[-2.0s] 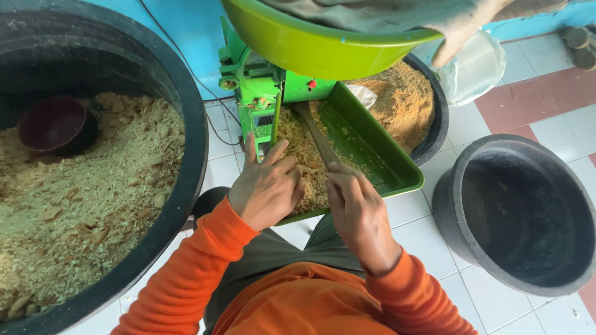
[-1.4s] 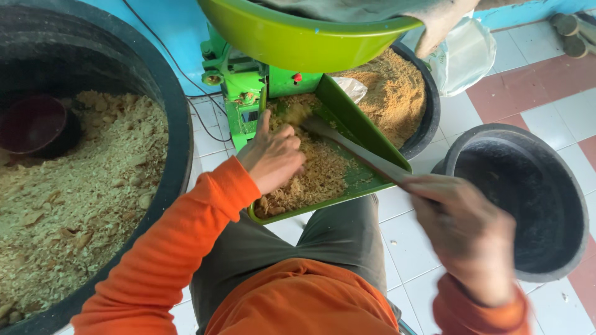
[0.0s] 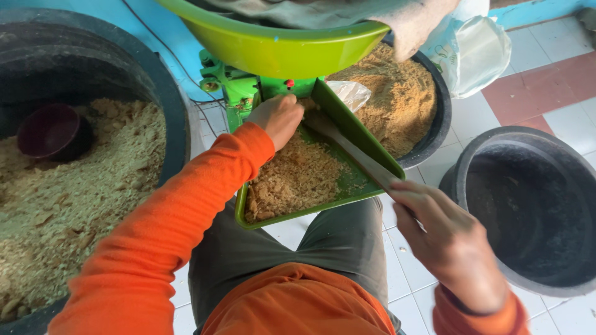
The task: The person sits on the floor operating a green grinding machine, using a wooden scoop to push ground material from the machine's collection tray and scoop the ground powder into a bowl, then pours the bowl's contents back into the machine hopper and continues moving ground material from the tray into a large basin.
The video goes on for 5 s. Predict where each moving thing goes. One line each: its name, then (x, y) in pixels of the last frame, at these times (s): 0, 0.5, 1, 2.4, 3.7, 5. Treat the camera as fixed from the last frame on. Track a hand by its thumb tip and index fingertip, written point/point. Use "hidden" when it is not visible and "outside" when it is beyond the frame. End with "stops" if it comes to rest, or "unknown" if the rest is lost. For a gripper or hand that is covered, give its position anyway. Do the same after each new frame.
long wooden spatula: (363, 161) (356, 165) (348, 145) (342, 152) (374, 162) (331, 150)
left hand: (288, 118)/(287, 120) (264, 153)/(263, 156) (274, 206)/(266, 204) (278, 157)/(270, 164) (280, 120)/(286, 123) (263, 132)/(278, 126)
right hand: (396, 209)/(401, 199) (408, 204)/(418, 200) (391, 183)/(393, 176) (381, 186)/(388, 182) (413, 200)/(427, 197) (364, 193)/(372, 187)

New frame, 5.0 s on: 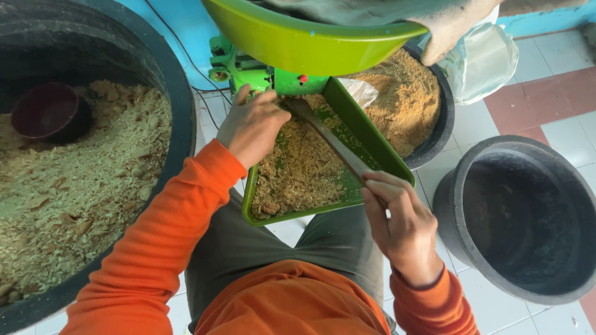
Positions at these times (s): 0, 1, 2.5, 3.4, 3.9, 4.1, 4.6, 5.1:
long wooden spatula: (339, 149) (373, 169) (465, 190) (436, 191) (420, 207) (343, 184) (324, 159) (332, 156)
left hand: (268, 125)/(284, 121) (280, 151)/(273, 148) (337, 167)/(361, 155) (285, 169)/(275, 167) (264, 153)/(254, 156) (266, 186)/(254, 186) (285, 190)/(280, 173) (289, 188)/(283, 181)
right hand: (369, 194)/(378, 189) (423, 210)/(436, 205) (582, 271)/(585, 265) (546, 258)/(546, 250) (514, 262)/(516, 253) (397, 241)/(408, 235) (342, 196)/(354, 192) (368, 198)/(379, 199)

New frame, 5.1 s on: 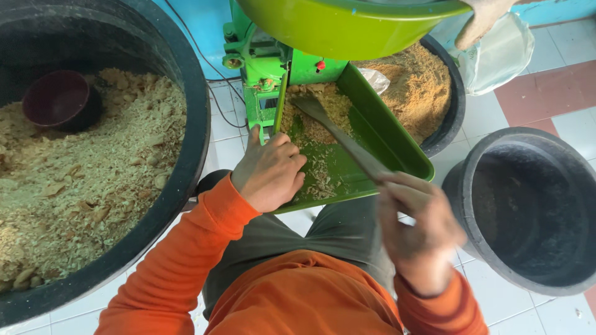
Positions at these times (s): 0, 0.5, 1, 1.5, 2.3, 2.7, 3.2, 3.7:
long wooden spatula: (348, 145) (342, 145) (438, 178) (375, 143) (359, 137) (346, 141) (364, 133) (365, 131)
left hand: (300, 178)/(294, 171) (304, 176)/(299, 167) (299, 161)/(298, 155) (305, 150)/(295, 151) (305, 163)/(297, 162) (303, 161)/(293, 162) (301, 161)/(293, 160) (299, 163)/(292, 161)
right hand: (384, 187)/(396, 188) (371, 186)/(381, 184) (495, 226)/(513, 232) (407, 175)/(422, 174) (387, 178)/(394, 169) (374, 185)/(381, 177) (386, 172)/(394, 167) (388, 168)/(394, 165)

